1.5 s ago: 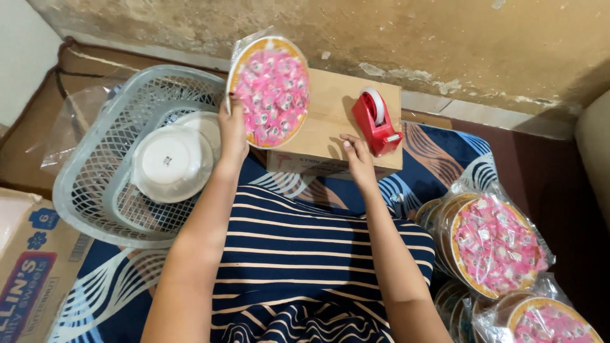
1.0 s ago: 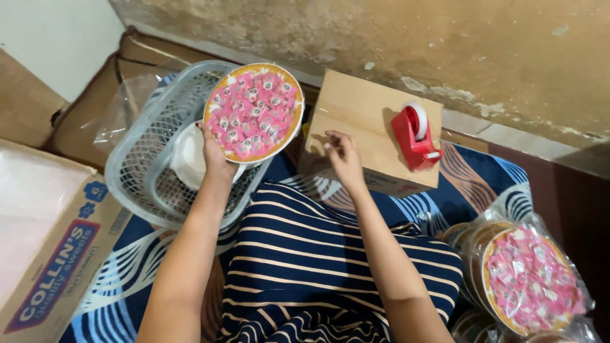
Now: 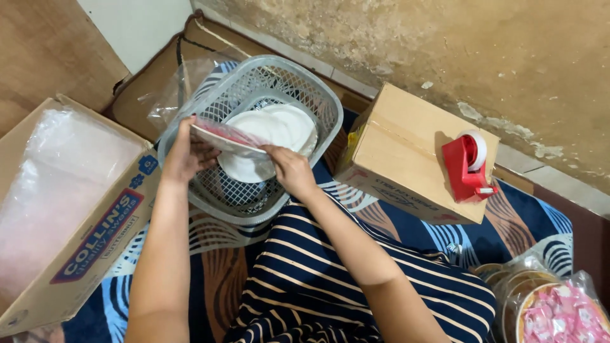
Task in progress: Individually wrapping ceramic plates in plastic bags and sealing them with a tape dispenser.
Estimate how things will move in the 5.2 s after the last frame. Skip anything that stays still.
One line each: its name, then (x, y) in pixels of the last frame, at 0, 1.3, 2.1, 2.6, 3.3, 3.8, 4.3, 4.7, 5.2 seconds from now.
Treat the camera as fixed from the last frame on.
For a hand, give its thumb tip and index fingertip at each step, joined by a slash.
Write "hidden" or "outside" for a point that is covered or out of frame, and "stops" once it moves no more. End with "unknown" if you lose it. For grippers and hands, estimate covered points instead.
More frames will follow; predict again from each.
wrapped orange-rimmed plate of pink sweets: (230, 139) (234, 161) (243, 150) (243, 148) (243, 142) (257, 121) (268, 110) (265, 110) (275, 126)
stack of wrapped white plates: (269, 139) (269, 139) (274, 118) (273, 120) (274, 114) (272, 83) (286, 74) (289, 78) (301, 96)
left hand: (194, 115)/(205, 134) (264, 170)/(242, 133) (271, 164)/(251, 130) (271, 164)/(245, 130) (271, 159)/(229, 123) (280, 141)/(242, 104) (291, 136)/(253, 102) (288, 137)/(258, 105) (370, 152)/(369, 130)
right hand: (274, 155)/(260, 147) (275, 156)/(278, 152) (288, 127)/(297, 133) (305, 126)/(310, 129) (312, 117)/(314, 117) (303, 85)/(300, 80) (324, 91)/(325, 72) (327, 106)/(326, 92) (440, 188)/(440, 178)

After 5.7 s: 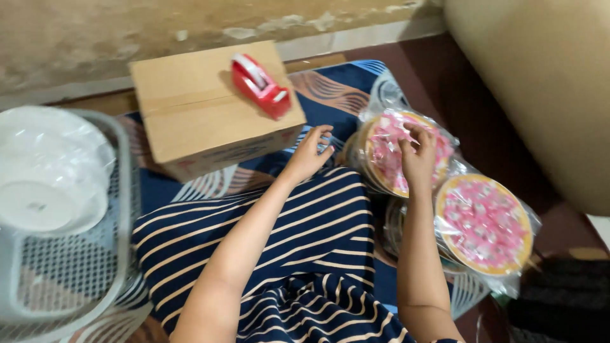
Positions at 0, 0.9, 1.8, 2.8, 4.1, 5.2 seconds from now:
wrapped orange-rimmed plate of pink sweets: (483, 224) (454, 216) (481, 236) (273, 112) (256, 99) (260, 89)
red tape dispenser: (259, 87) (259, 87) (259, 87) (259, 87) (259, 87) (329, 63)
left hand: (332, 150)/(331, 129) (425, 198)/(414, 188) (438, 214)/(433, 207) (220, 103)/(219, 89) (263, 135)/(280, 110) (230, 100)/(233, 102)
right hand: (399, 141)/(404, 127) (485, 233)/(509, 233) (518, 272)/(530, 274) (311, 131)/(323, 115) (311, 101)/(314, 90) (319, 92)/(348, 76)

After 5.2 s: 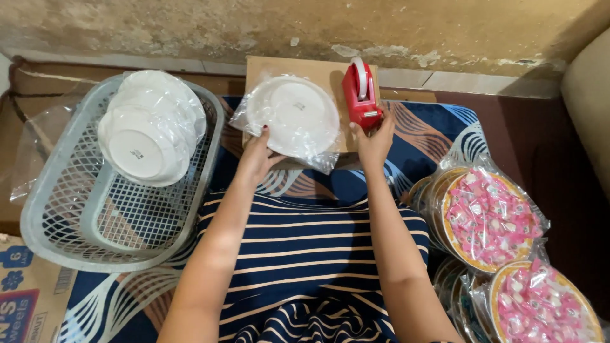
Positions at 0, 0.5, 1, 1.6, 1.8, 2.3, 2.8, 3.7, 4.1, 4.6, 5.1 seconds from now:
left hand: (266, 126)/(268, 127) (251, 126)/(231, 120) (248, 133)/(245, 137) (270, 156)/(257, 146) (261, 152)/(254, 145) (233, 139)/(249, 121) (291, 148)/(296, 118) (289, 162)/(281, 160) (258, 132)/(275, 144) (255, 140)/(271, 149) (254, 145)/(249, 142)
right hand: (351, 122)/(381, 107) (350, 147)/(339, 156) (322, 156)/(319, 152) (327, 166)/(324, 156) (336, 161)/(328, 158) (330, 173)/(326, 155) (325, 163)/(318, 161) (312, 136)/(310, 135) (316, 147)/(315, 135) (304, 151)/(308, 140) (306, 149)/(308, 143)

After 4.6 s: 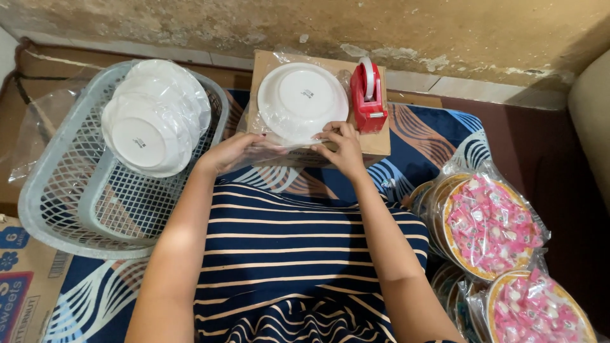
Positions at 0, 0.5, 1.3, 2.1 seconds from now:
left hand: (264, 135)/(279, 146) (262, 140)/(258, 137) (262, 132)/(272, 134) (288, 125)/(303, 127)
right hand: (312, 149)/(316, 138) (314, 147)/(317, 142) (327, 134)/(330, 135) (320, 147)/(326, 141)

